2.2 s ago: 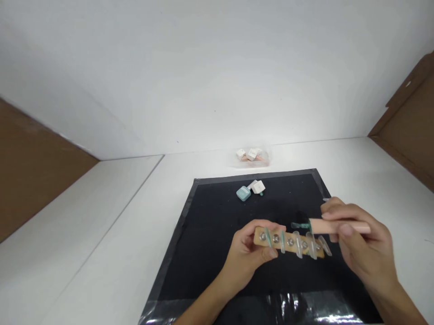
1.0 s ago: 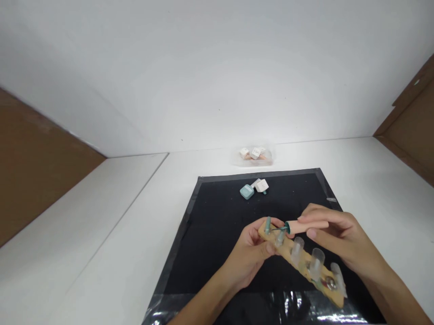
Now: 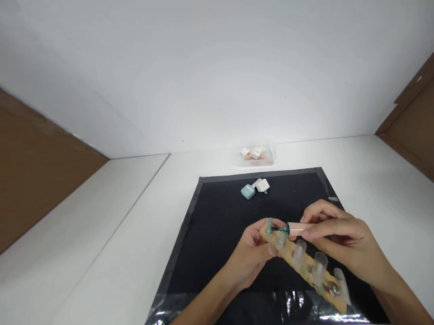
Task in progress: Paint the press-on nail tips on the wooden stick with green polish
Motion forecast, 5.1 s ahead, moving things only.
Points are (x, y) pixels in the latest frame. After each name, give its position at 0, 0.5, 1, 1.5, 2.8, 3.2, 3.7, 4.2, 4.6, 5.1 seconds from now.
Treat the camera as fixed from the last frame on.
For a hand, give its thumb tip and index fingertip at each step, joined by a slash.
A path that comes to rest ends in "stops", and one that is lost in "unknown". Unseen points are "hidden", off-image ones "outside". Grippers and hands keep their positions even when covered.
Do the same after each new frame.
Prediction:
wooden stick with press-on nail tips: (299, 261) (300, 265) (290, 245) (279, 226) (277, 227) (276, 227) (276, 227) (279, 227) (282, 226) (289, 227)
nail polish brush with pink handle: (303, 229) (306, 230) (336, 219) (331, 251) (336, 254) (335, 251) (329, 253) (333, 256) (332, 255) (328, 253)
left hand: (281, 250)/(283, 230) (280, 252)/(285, 231) (288, 265)/(283, 243) (283, 246)/(277, 233) (288, 248)/(280, 234) (291, 250)/(284, 234) (291, 249)/(284, 233) (289, 249)/(283, 235) (288, 249)/(281, 236) (284, 247)/(273, 229)
right hand: (308, 232)/(299, 241) (312, 229)/(301, 248) (328, 222)/(326, 217) (321, 244)/(312, 245) (331, 246)/(319, 253) (327, 245)/(317, 248) (327, 244)/(314, 250) (329, 246)/(320, 258) (327, 248)/(317, 257) (325, 245)/(312, 249)

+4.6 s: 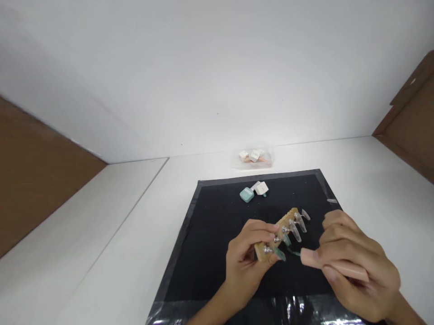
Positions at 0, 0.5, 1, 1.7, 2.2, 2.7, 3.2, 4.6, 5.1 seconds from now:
wooden stick with press-on nail tips: (279, 232) (286, 233) (298, 282) (304, 287) (290, 272) (292, 286) (285, 295) stops
nail polish brush with pink handle: (328, 263) (325, 260) (327, 246) (324, 251) (338, 212) (329, 225) (315, 263) (326, 262) (317, 264)
left hand: (285, 256)/(278, 242) (281, 254)/(270, 235) (283, 262)/(287, 235) (287, 263)/(292, 239) (276, 240)/(287, 229) (283, 252)/(280, 254) (282, 267)/(283, 264) (284, 259)/(280, 262) (283, 260)/(279, 261)
right hand: (324, 254)/(313, 264) (322, 252)/(308, 256) (327, 235)/(318, 242) (316, 240)/(316, 252) (353, 211)/(333, 206) (334, 225)/(318, 220) (314, 273)/(300, 264) (316, 264)/(306, 265) (306, 261)/(300, 262)

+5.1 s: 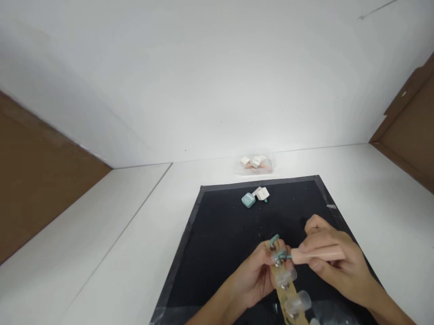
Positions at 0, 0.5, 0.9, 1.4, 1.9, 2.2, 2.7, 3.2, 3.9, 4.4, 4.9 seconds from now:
wooden stick with press-on nail tips: (285, 285) (286, 286) (294, 286) (297, 283) (297, 281) (296, 281) (295, 282) (295, 285) (292, 282) (291, 280) (291, 285)
nail polish brush with pink handle: (313, 255) (316, 249) (313, 253) (314, 244) (315, 248) (318, 246) (310, 248) (311, 235) (311, 241) (320, 243) (311, 255)
left hand: (284, 256)/(280, 258) (284, 258)/(280, 260) (286, 263)/(282, 260) (287, 264)/(285, 260) (290, 264)/(284, 262) (294, 263)/(286, 263) (296, 264)/(286, 263) (293, 268)/(285, 267) (282, 264)/(280, 259) (282, 263)/(280, 257) (283, 264)/(278, 261)
right hand: (304, 254)/(298, 254) (304, 245)/(300, 254) (315, 255)/(308, 268) (303, 242)/(311, 261) (302, 251)/(314, 266) (306, 242)/(317, 261) (297, 244)/(312, 266) (301, 232)/(309, 251) (303, 241)/(305, 253) (314, 242)/(309, 252) (302, 252)/(305, 263)

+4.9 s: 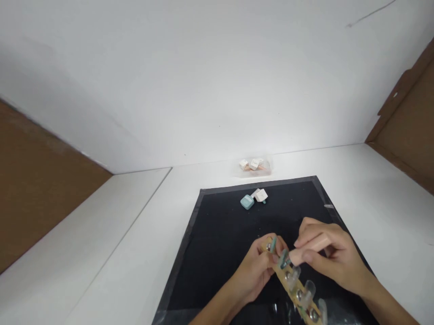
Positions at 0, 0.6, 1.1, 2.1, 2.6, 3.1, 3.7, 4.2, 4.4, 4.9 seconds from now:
wooden stick with press-on nail tips: (290, 282) (293, 282) (296, 283) (292, 272) (292, 272) (291, 267) (273, 240) (271, 240) (273, 242) (276, 244)
nail polish brush with pink handle: (307, 251) (318, 238) (310, 246) (311, 234) (312, 243) (305, 237) (304, 239) (305, 248) (317, 245) (309, 244)
left hand: (281, 262)/(277, 259) (284, 266)/(282, 261) (287, 265)/(284, 262) (293, 259)/(284, 260) (290, 261)/(284, 261) (287, 258)/(282, 257) (267, 243)/(271, 246) (269, 243)/(271, 246) (271, 245)/(273, 249) (272, 248)/(276, 251)
right hand: (299, 248)/(302, 259) (308, 231)/(312, 252) (298, 240)/(312, 261) (301, 230)/(309, 249) (300, 238)/(310, 257) (295, 234)/(301, 249) (298, 239)/(290, 233) (299, 249)/(289, 249) (306, 248)/(298, 248) (302, 245)/(294, 245)

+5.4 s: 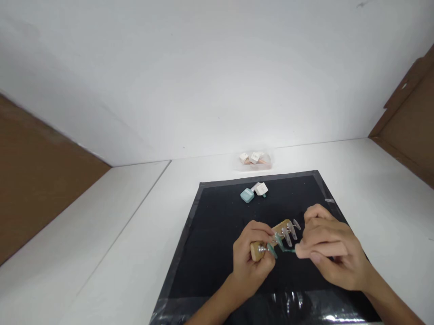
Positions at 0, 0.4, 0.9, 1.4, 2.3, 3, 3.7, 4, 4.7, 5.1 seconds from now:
wooden stick with press-on nail tips: (273, 238) (273, 235) (273, 236) (274, 235) (274, 238) (279, 272) stops
nail polish brush with pink handle: (316, 249) (316, 253) (313, 245) (306, 246) (311, 252) (307, 232) (300, 243) (306, 247) (306, 246) (308, 243)
left hand: (269, 241)/(272, 245) (267, 237)/(272, 241) (268, 237)/(272, 240) (269, 238)/(273, 241) (267, 237)/(269, 242) (276, 241)/(276, 245) (276, 244)/(275, 245) (274, 243)/(275, 243) (278, 244)/(279, 245) (278, 245)/(277, 246)
right hand: (305, 246)/(298, 258) (307, 246)/(297, 258) (305, 243)/(291, 245) (302, 243)/(288, 245) (298, 247)/(296, 258) (308, 229)/(301, 242) (295, 241)/(289, 240) (298, 246)/(290, 244) (298, 241)/(291, 244) (299, 238)/(296, 246)

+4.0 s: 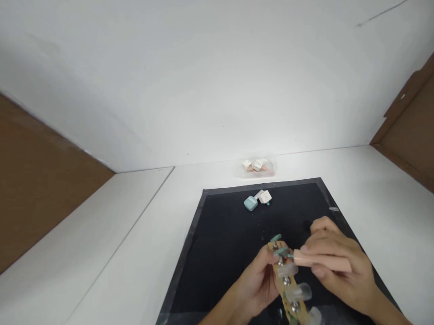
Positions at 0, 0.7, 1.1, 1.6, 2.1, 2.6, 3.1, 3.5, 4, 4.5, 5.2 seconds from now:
wooden stick with press-on nail tips: (286, 286) (288, 287) (289, 288) (289, 290) (292, 291) (293, 295) (307, 281) (305, 267) (303, 266) (303, 250) (308, 262)
nail polish brush with pink handle: (317, 260) (316, 259) (318, 256) (324, 251) (320, 251) (317, 253) (338, 226) (350, 225) (354, 226) (358, 223) (364, 226)
left hand: (282, 255)/(283, 254) (287, 256)/(286, 256) (286, 257)/(285, 257) (287, 257)/(285, 263) (290, 260)/(287, 262) (289, 265)/(287, 263) (299, 262)/(292, 261) (303, 271)/(293, 261) (301, 261)/(292, 263) (305, 263)/(298, 245) (259, 253)/(272, 236)
right hand: (308, 259)/(301, 257) (308, 253)/(301, 256) (308, 250)/(305, 258) (312, 243)/(310, 255) (310, 245)/(307, 254) (308, 248)/(307, 256) (329, 218)/(330, 235) (342, 216)/(342, 234) (346, 216)/(347, 236) (350, 215)/(350, 232) (360, 219)/(356, 232)

